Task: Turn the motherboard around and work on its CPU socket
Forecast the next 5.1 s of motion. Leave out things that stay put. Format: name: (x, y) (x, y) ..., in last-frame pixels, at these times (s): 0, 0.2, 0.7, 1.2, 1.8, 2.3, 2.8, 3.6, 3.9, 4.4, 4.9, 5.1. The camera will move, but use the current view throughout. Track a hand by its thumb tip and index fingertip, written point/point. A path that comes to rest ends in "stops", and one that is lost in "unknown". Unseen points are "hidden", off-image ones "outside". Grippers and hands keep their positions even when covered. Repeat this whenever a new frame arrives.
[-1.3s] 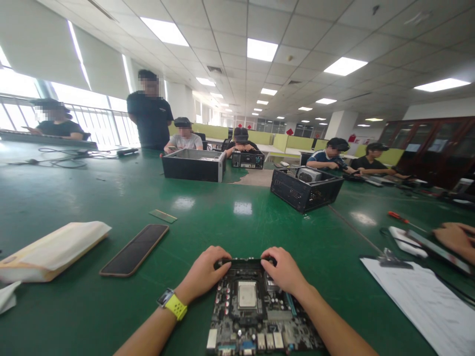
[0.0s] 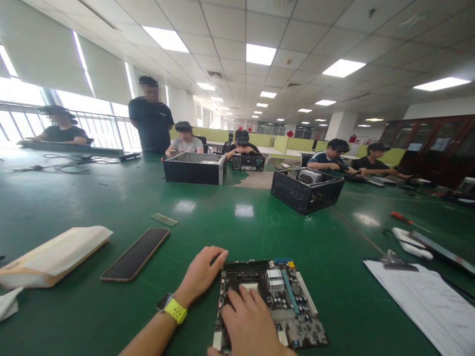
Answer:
black motherboard with CPU: (266, 300) (283, 269) (309, 238) (250, 291) (253, 297) (253, 299) (254, 298) (285, 250) (306, 232) (283, 270) (270, 293) (262, 302)
left hand: (226, 253)/(228, 258) (225, 252)/(227, 256) (228, 255)/(230, 258) (233, 270)/(235, 244) (225, 265)/(230, 260) (224, 261)/(229, 261) (221, 263)/(229, 256) (221, 253)/(223, 248) (221, 253)/(223, 249) (223, 254)/(225, 248) (233, 268)/(234, 245) (228, 267)/(235, 254)
right hand: (209, 353)/(220, 312) (246, 288)/(247, 276) (283, 248)/(282, 246) (251, 261)/(248, 251) (263, 259)/(258, 257) (263, 258)/(259, 259) (261, 255)/(259, 253) (256, 272)/(257, 256) (288, 244)/(293, 238) (256, 275)/(258, 263) (269, 260)/(266, 254) (263, 267)/(255, 262)

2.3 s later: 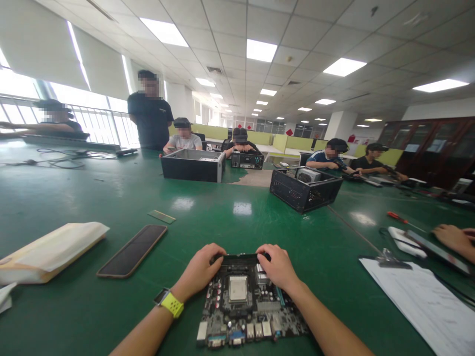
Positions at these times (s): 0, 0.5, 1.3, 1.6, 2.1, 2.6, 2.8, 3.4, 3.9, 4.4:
black motherboard with CPU: (250, 296) (250, 295) (282, 248) (304, 230) (280, 267) (267, 290) (259, 299) (255, 313) (255, 313) (261, 303)
left hand: (221, 259)/(226, 258) (218, 260)/(227, 254) (218, 250)/(220, 246) (219, 251)/(221, 247) (221, 251)/(223, 246) (230, 265)/(232, 243) (225, 264)/(232, 251) (221, 270)/(225, 270) (223, 266)/(228, 262) (218, 247)/(218, 251)
right hand: (260, 255)/(256, 256) (259, 253)/(257, 250) (253, 269)/(255, 254) (286, 242)/(290, 236) (253, 272)/(255, 261) (266, 258)/(263, 252) (260, 265)/(253, 259) (261, 268)/(256, 269) (254, 271)/(250, 264) (199, 349)/(213, 303)

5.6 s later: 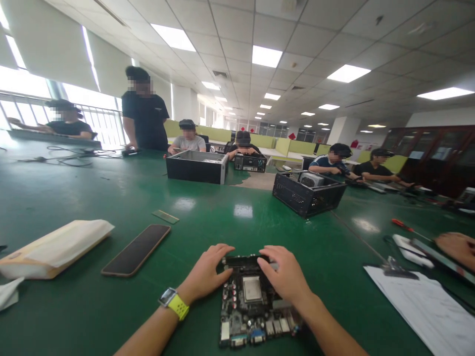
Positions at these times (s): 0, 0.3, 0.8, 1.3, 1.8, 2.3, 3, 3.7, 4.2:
black motherboard with CPU: (262, 296) (263, 297) (262, 307) (262, 308) (264, 305) (300, 251) (270, 288) (255, 315) (255, 317)
left hand: (230, 270)/(236, 251) (227, 268)/(234, 259) (223, 266)/(228, 266) (223, 265)/(228, 265) (225, 255)/(225, 258) (224, 253)/(223, 258) (229, 260)/(231, 256) (226, 271)/(235, 261) (221, 269)/(228, 268)
right hand: (261, 262)/(259, 254) (268, 260)/(264, 259) (271, 265)/(265, 266) (269, 264)/(264, 266) (212, 342)/(226, 286) (273, 258)/(276, 245) (255, 274)/(250, 261) (265, 271)/(258, 268) (263, 272)/(258, 272)

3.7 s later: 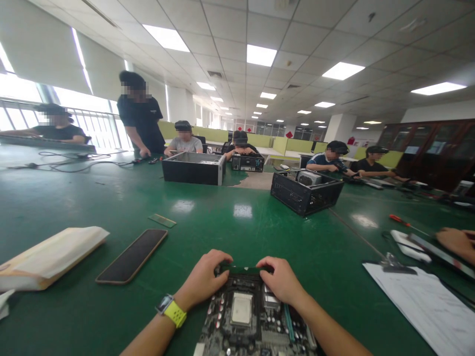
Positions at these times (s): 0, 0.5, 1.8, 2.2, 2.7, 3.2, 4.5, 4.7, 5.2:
black motherboard with CPU: (255, 317) (255, 320) (255, 320) (256, 320) (259, 316) (294, 252) (266, 313) stops
left hand: (225, 274)/(233, 264) (219, 272)/(226, 271) (217, 266)/(223, 270) (218, 264)/(224, 269) (219, 256)/(221, 260) (218, 257)/(221, 260) (227, 279)/(233, 267) (228, 272)/(231, 270) (228, 268)/(231, 270)
right hand: (264, 273)/(257, 270) (262, 274)/(256, 274) (262, 273)/(255, 274) (261, 274)/(254, 273) (207, 330)/(205, 304) (267, 268)/(271, 248) (271, 268)/(267, 266) stops

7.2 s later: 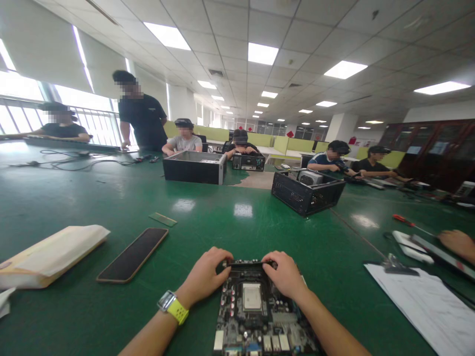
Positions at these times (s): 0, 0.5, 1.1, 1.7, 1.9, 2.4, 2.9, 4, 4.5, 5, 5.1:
black motherboard with CPU: (264, 306) (262, 315) (264, 315) (285, 271) (284, 267) (306, 240) (281, 279) (262, 320) (262, 320) (264, 313) (264, 312)
left hand: (228, 269)/(234, 264) (228, 269)/(233, 268) (227, 259)/(230, 258) (227, 257)/(229, 256) (227, 257)/(229, 257) (227, 260)/(229, 260) (234, 272)/(237, 257) (227, 277)/(230, 276) stops
right hand: (267, 266)/(262, 266) (267, 269)/(262, 265) outside/(212, 311) (247, 299)/(246, 269) (241, 288)/(248, 285) (281, 252)/(285, 244) (260, 273)/(258, 260) (264, 272)/(258, 271) (258, 274)/(256, 266) (214, 338)/(220, 313) (219, 329)/(220, 313)

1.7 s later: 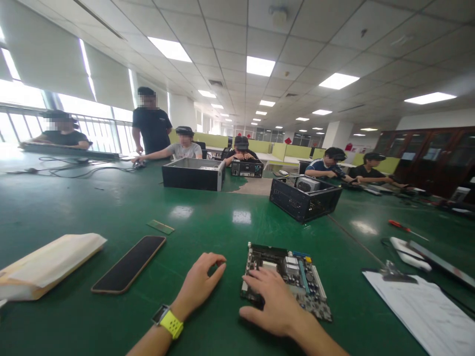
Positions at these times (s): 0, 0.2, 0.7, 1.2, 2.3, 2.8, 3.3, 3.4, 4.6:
black motherboard with CPU: (283, 279) (282, 275) (304, 247) (278, 287) (259, 331) (259, 331) (262, 323) (262, 322) (305, 255)
left hand: (225, 265)/(226, 264) (224, 265)/(227, 265) (224, 268)/(227, 268) (232, 280)/(235, 265) (224, 285)/(227, 285) (223, 286)/(227, 285) (224, 288)/(228, 285) (224, 287)/(228, 285) (227, 268)/(227, 269)
right hand: (244, 309)/(244, 277) (238, 297)/(246, 295) (279, 259)/(283, 251) (258, 281)/(256, 267) (262, 280)/(256, 279) (256, 282)/(254, 274) (210, 351)/(217, 325) (216, 341)/(216, 324) (276, 270)/(281, 269)

